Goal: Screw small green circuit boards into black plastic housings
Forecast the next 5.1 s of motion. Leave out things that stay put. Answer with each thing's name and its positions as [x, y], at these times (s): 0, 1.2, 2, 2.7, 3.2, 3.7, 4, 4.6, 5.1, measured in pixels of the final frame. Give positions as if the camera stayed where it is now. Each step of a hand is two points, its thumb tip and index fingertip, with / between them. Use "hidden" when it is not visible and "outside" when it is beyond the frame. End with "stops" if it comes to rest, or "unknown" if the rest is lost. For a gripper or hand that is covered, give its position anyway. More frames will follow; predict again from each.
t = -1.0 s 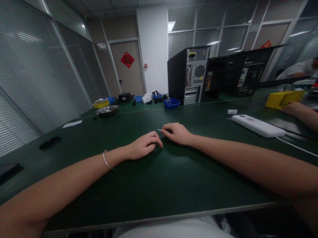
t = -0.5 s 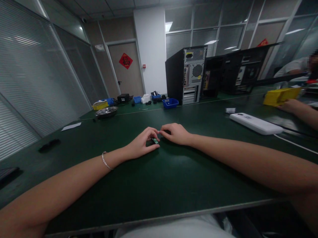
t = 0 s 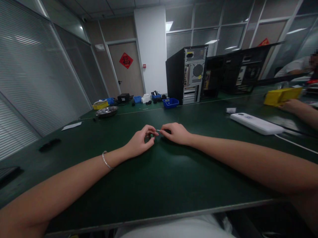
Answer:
black plastic housing: [150, 136] [148, 138] [153, 134] [150, 133] [150, 134] [150, 129] [151, 131] [150, 128] [149, 132]
small green circuit board: hidden hidden [155, 133] [153, 132] hidden hidden hidden [150, 127] [149, 130]
left hand: [155, 140]/[158, 132] [152, 147]/[157, 135] [156, 142]/[158, 131] [156, 141]/[156, 130] [156, 142]/[156, 130] [152, 131]/[154, 127] [152, 132]/[154, 129] [149, 128]/[154, 126] [152, 133]/[155, 129]
right hand: [161, 132]/[162, 134] [157, 142]/[159, 138] [155, 136]/[155, 131] [155, 137]/[154, 131] [156, 137]/[154, 132] [155, 138]/[152, 127] [156, 134]/[154, 126] [158, 131]/[159, 133] [158, 132]/[159, 135]

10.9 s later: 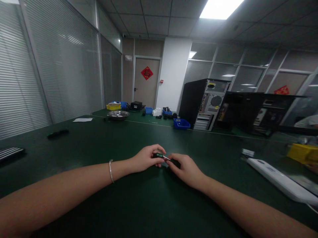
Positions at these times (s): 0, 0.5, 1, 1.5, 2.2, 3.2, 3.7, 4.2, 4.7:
left hand: [164, 161]/[166, 155] [165, 164]/[165, 158] [166, 162]/[167, 157] [165, 162]/[166, 158] [165, 162]/[166, 156] [167, 165]/[168, 159] [161, 156]/[160, 147] [163, 158]/[165, 146] [165, 165]/[171, 155]

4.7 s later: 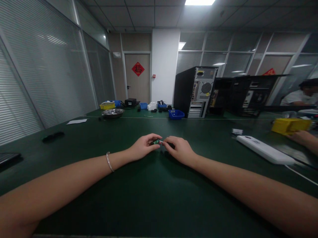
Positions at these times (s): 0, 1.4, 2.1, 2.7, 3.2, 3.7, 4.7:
black plastic housing: [156, 142] [157, 145] [157, 150] [158, 145] stops
small green circuit board: [157, 141] hidden [164, 153] [167, 148] [168, 147] [167, 144] [159, 144]
left hand: [160, 147]/[165, 139] [161, 148]/[166, 143] [161, 159]/[161, 148] [159, 154]/[162, 142] [160, 154]/[162, 143] [159, 153]/[162, 142] [161, 154]/[160, 143]
right hand: [165, 144]/[163, 146] [168, 141]/[165, 144] [167, 155]/[168, 148] [168, 151]/[167, 148] [172, 149]/[167, 142] [167, 148]/[166, 144] [161, 149]/[160, 144]

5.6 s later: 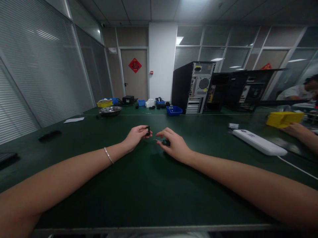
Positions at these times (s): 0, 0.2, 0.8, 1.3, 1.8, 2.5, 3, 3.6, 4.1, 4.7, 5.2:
black plastic housing: [149, 130] [143, 126] [154, 136] [153, 137] [154, 137] [155, 138] [156, 139] [154, 138] [155, 134] [156, 137] [157, 138]
left hand: [149, 130]/[150, 128] [145, 127]/[146, 125] [154, 135]/[157, 135] [156, 140]/[160, 136] [156, 140]/[160, 136] [157, 141]/[161, 137] [158, 143]/[156, 136] [158, 143]/[161, 132] [154, 137]/[159, 132] stops
right hand: [160, 143]/[156, 137] [161, 143]/[157, 140] [162, 138]/[162, 142] [162, 139]/[162, 142] [161, 139]/[160, 142] [161, 139]/[161, 142] [162, 138]/[159, 140] [160, 141]/[157, 142] [163, 138]/[163, 140] [163, 139]/[162, 142] [162, 138]/[161, 142]

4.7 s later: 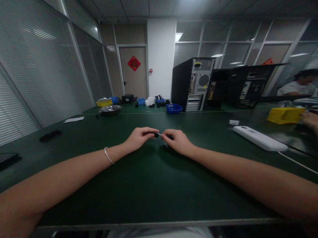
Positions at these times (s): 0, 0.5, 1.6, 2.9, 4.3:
black plastic housing: [156, 135] [156, 136] [158, 145] [155, 136] [154, 139]
left hand: [154, 136]/[160, 131] [155, 137]/[160, 132] [157, 141]/[163, 141] [156, 142]/[160, 134] [157, 139]/[158, 134]

